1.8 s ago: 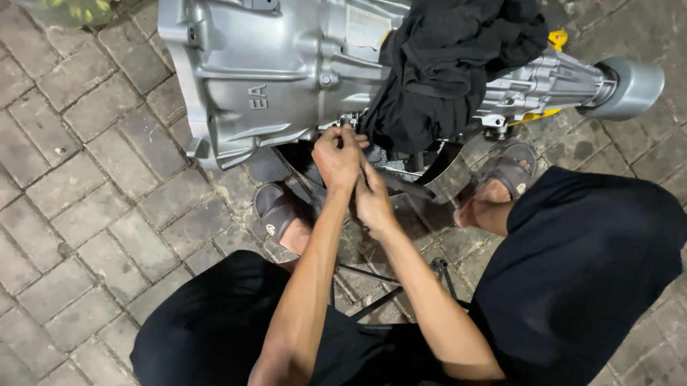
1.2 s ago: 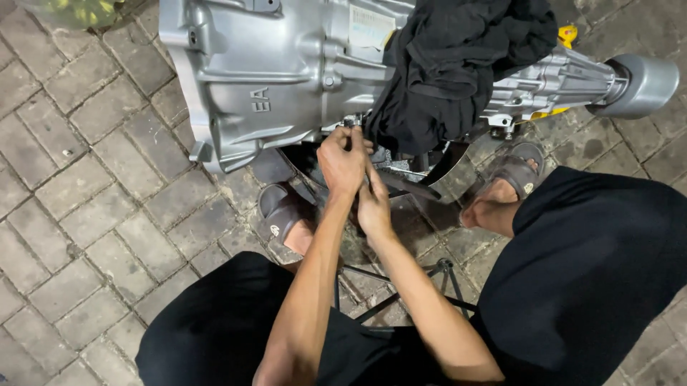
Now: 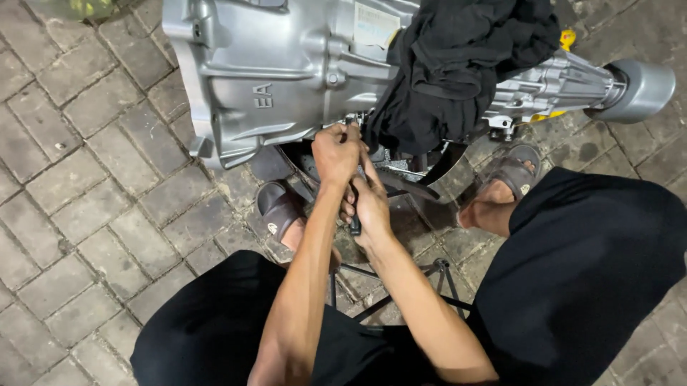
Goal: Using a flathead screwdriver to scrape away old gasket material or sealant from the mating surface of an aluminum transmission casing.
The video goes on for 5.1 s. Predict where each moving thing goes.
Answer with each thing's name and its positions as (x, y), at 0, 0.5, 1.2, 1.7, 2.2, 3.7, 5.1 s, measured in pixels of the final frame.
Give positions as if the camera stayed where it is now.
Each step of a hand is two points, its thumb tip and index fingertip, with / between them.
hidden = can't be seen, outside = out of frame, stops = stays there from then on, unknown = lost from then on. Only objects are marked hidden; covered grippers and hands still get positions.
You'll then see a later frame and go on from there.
black-handled flathead screwdriver: (353, 193) (351, 192) (361, 182) (369, 175) (359, 179) (336, 191) (386, 136)
left hand: (356, 127)/(361, 136) (357, 124)/(360, 131) (358, 125)/(364, 135) (358, 124)/(363, 133) (358, 123)/(361, 134) (348, 129)/(350, 137) (371, 126)/(377, 123)
right hand: (354, 174)/(362, 149) (353, 171)/(362, 146) (358, 169)/(362, 145) (361, 170)/(362, 148) (340, 171)/(346, 152) (342, 172)/(349, 151) (370, 138)/(353, 124)

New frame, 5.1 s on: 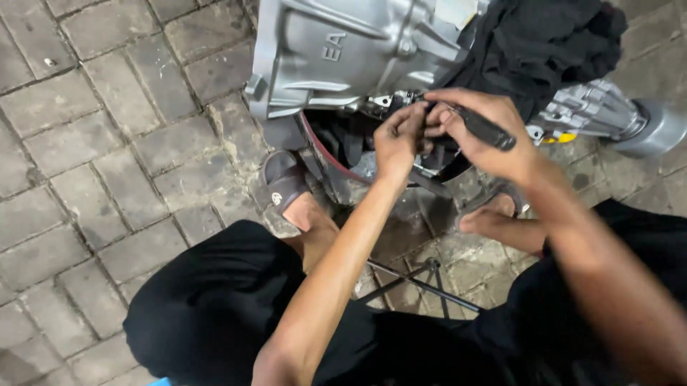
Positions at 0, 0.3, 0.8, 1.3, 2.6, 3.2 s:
black-handled flathead screwdriver: (459, 114) (447, 74) (432, 75) (416, 68) (429, 84) (417, 96)
left hand: (421, 107)/(425, 106) (394, 120)/(393, 118) (388, 110)/(385, 111) (394, 106)/(390, 112) (386, 101)/(385, 118) (379, 102)/(392, 97)
right hand: (443, 112)/(427, 95) (434, 79)/(429, 92) (430, 85)/(427, 93) (412, 63)/(426, 86) (428, 98)/(424, 89) (418, 97)/(409, 102)

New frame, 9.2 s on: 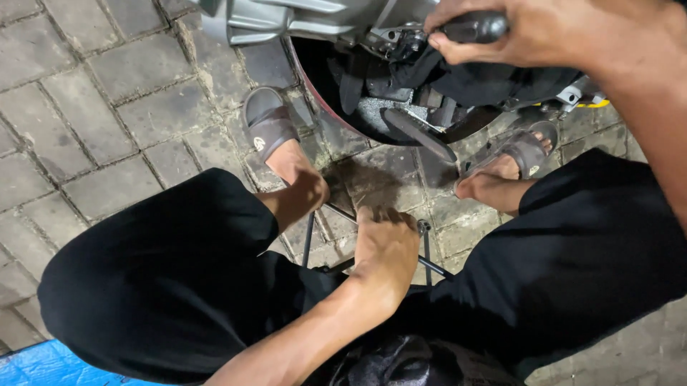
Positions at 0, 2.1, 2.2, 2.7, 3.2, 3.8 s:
black-handled flathead screwdriver: (442, 30) (443, 2) (440, 10) (422, 12) (428, 25) (463, 39)
left hand: (397, 249)/(396, 237) (390, 256)/(390, 258) (389, 252)/(387, 257) (397, 247)/(394, 252) (394, 250)/(396, 252) (397, 249)/(397, 260)
right hand: (438, 49)/(430, 32) (429, 15)/(440, 7) outside (397, 21)/(402, 26) (401, 38)/(412, 20) (452, 58)/(445, 40)

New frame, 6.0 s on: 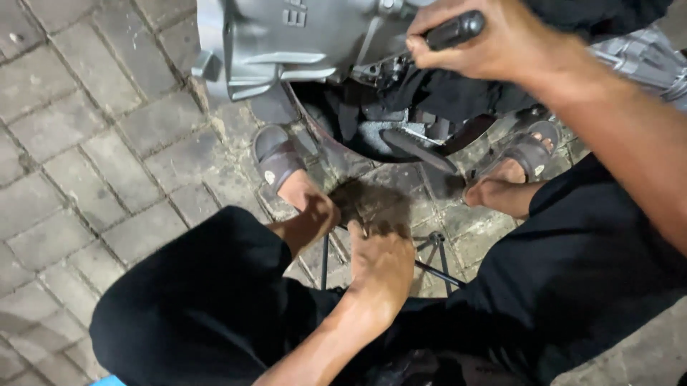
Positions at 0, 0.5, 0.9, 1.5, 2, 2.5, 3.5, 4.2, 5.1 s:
black-handled flathead screwdriver: (429, 42) (416, 29) (426, 22) (450, 25) (469, 28) (467, 29) (451, 49) (465, 37) (427, 56)
left hand: (396, 263)/(395, 270) (395, 268)/(397, 267) (392, 267)/(392, 272) (400, 63)/(421, 54) (403, 49)/(418, 39) (407, 52)/(418, 48) (403, 50)/(414, 50) (411, 44)/(423, 42) (395, 52)/(404, 51)
right hand: (412, 62)/(409, 43) (414, 8)/(423, 30) (412, 12)/(419, 37) unknown

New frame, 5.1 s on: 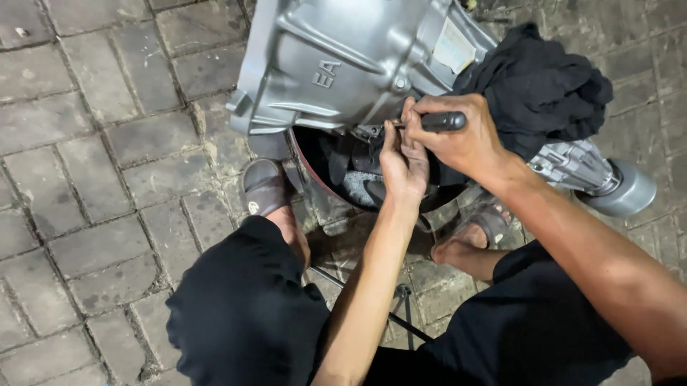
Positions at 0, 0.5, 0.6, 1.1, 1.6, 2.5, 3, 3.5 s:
black-handled flathead screwdriver: (416, 123) (433, 122) (429, 126) (423, 121) (425, 126) (414, 120) (413, 122) (448, 123)
left hand: (388, 114)/(396, 115) (395, 113)/(405, 116) (393, 114)/(402, 117) (390, 115)/(397, 116) (391, 116)/(400, 118) (388, 113)/(395, 113) (387, 111)/(394, 110) (401, 117)/(414, 117)
right hand: (403, 114)/(414, 118) (419, 112)/(423, 122) (415, 111)/(420, 121) (412, 108)/(416, 121) (409, 112)/(413, 124) (400, 112)/(402, 121) (398, 108)/(405, 122) (431, 111)/(430, 128)

